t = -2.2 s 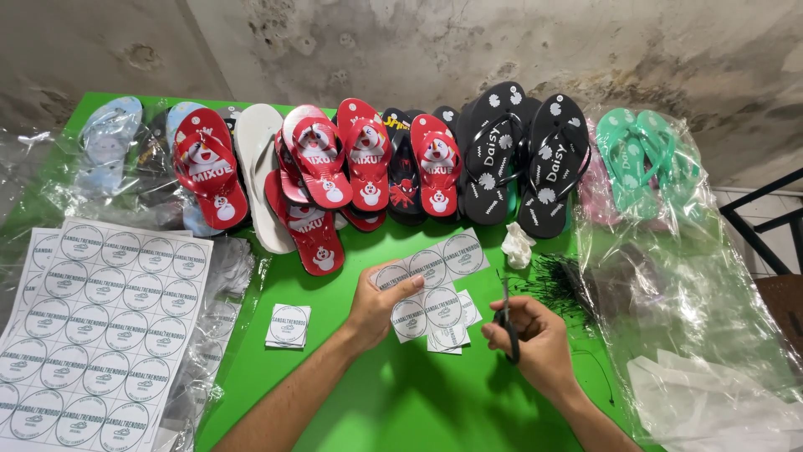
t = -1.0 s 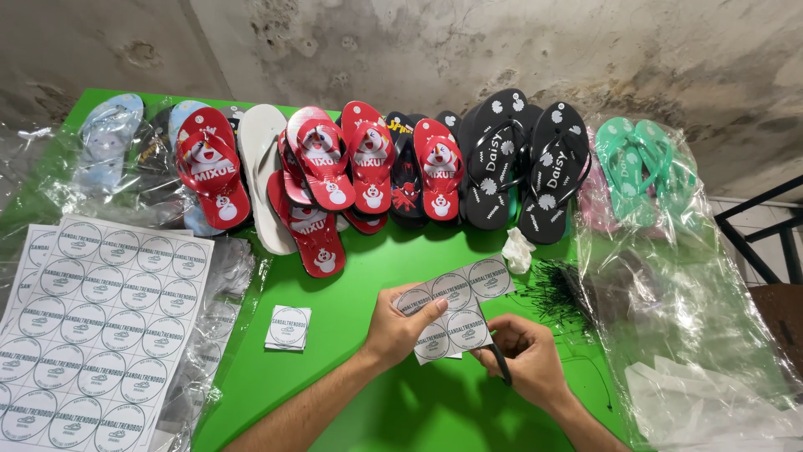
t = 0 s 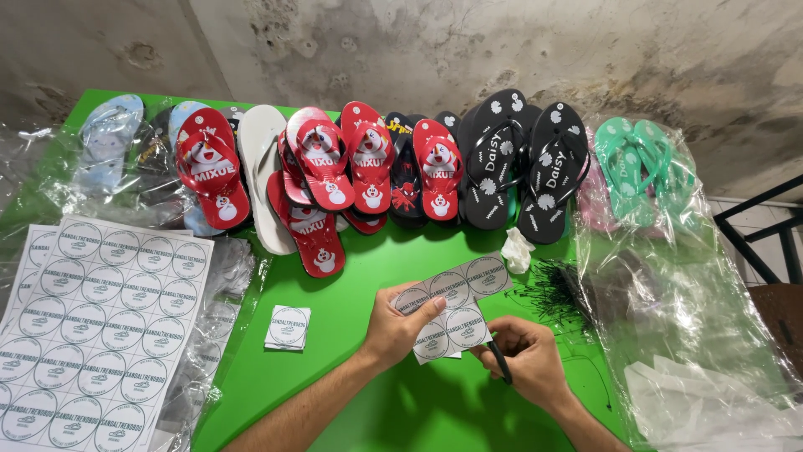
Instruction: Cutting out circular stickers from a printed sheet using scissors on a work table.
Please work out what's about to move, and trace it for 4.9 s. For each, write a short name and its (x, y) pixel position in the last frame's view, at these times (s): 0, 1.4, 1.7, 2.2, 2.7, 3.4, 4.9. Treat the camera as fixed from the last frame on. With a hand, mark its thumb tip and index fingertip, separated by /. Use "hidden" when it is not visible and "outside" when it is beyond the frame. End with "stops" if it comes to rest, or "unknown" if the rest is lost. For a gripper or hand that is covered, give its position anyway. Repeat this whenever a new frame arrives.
left hand: (444, 299)/(448, 302) (449, 305)/(454, 306) (448, 305)/(454, 306) (451, 308)/(456, 307) (451, 308)/(454, 313) (451, 306)/(453, 312) (455, 312)/(458, 315)

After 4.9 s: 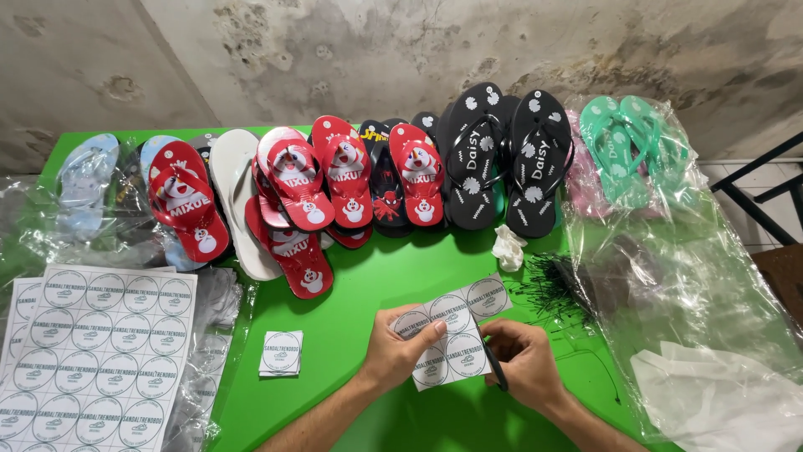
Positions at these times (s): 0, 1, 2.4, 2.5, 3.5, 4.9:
black-handled scissors: (488, 352) (488, 353) (491, 353) (491, 352) (491, 352) (513, 328)
small sheet of round stickers: (443, 335) (442, 340) (445, 346) (446, 347) (448, 351) (456, 307)
single square-cut sticker: hidden hidden (494, 307) (493, 305) (476, 315) (476, 315)
left hand: (445, 323)/(449, 325) (445, 328)/(452, 322) (449, 332)/(452, 332) (450, 332)/(454, 330) stops
right hand: (466, 362)/(470, 342) (468, 364)/(473, 342) (470, 362)/(473, 340) (469, 362)/(473, 340) (471, 361)/(473, 338) (489, 332)/(496, 314)

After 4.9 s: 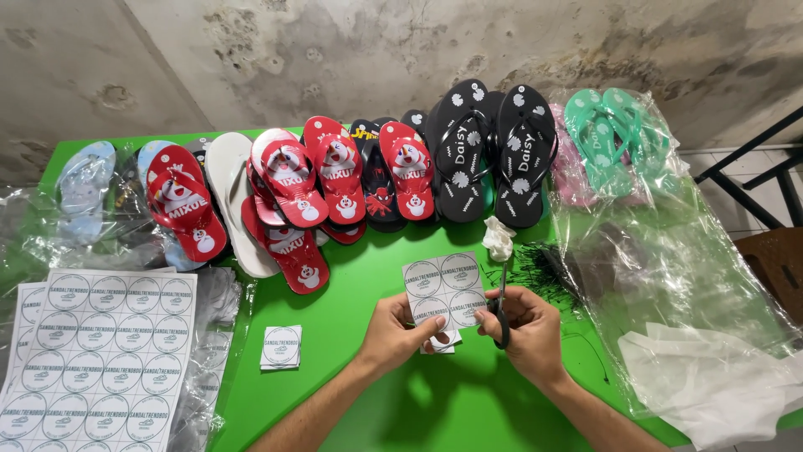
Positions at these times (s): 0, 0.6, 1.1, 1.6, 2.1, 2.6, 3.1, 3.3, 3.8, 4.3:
black-handled scissors: (501, 310) (500, 307) (476, 345) (470, 349) stops
small sheet of round stickers: (445, 293) (443, 290) (414, 270) (414, 274) (418, 277) (417, 278) (416, 277) (417, 278) (419, 281) (422, 282)
left hand: (445, 320)/(444, 311) (445, 321)/(440, 315) (428, 302)/(424, 288) (430, 305)/(429, 290) (433, 307)/(435, 297) (434, 309)/(435, 298) (434, 308)/(433, 289) (434, 308)/(434, 294) (438, 312)/(434, 301) (440, 314)/(437, 302)
right hand: (478, 315)/(484, 298) (475, 317)/(484, 297) (455, 357)/(457, 342) (450, 362)/(449, 347) stops

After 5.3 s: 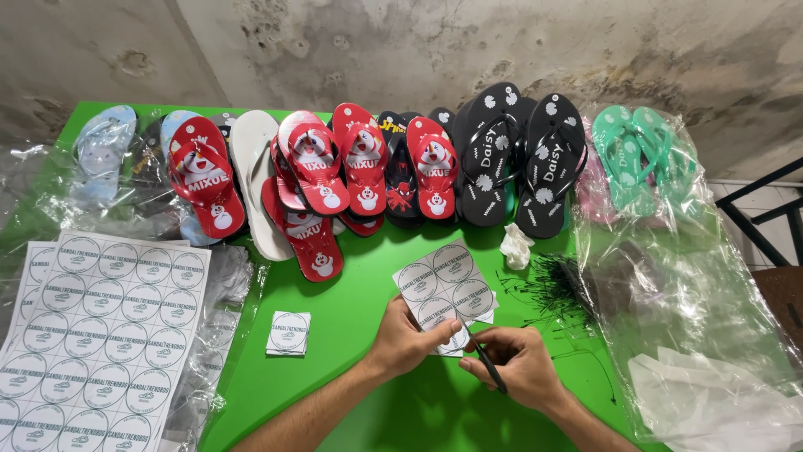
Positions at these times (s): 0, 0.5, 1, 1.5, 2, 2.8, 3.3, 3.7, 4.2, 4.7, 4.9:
small sheet of round stickers: (443, 288) (445, 289) (446, 292) (449, 293) (452, 294) (447, 300) (448, 303) (449, 303) (450, 305) stops
left hand: (458, 323)/(459, 307) (461, 325)/(458, 317) (463, 326)/(462, 310) (463, 329)/(462, 315) (464, 332)/(462, 305) (444, 309)/(424, 279) (445, 311)/(426, 280) (447, 313)/(427, 281) (447, 314)/(429, 282) stops

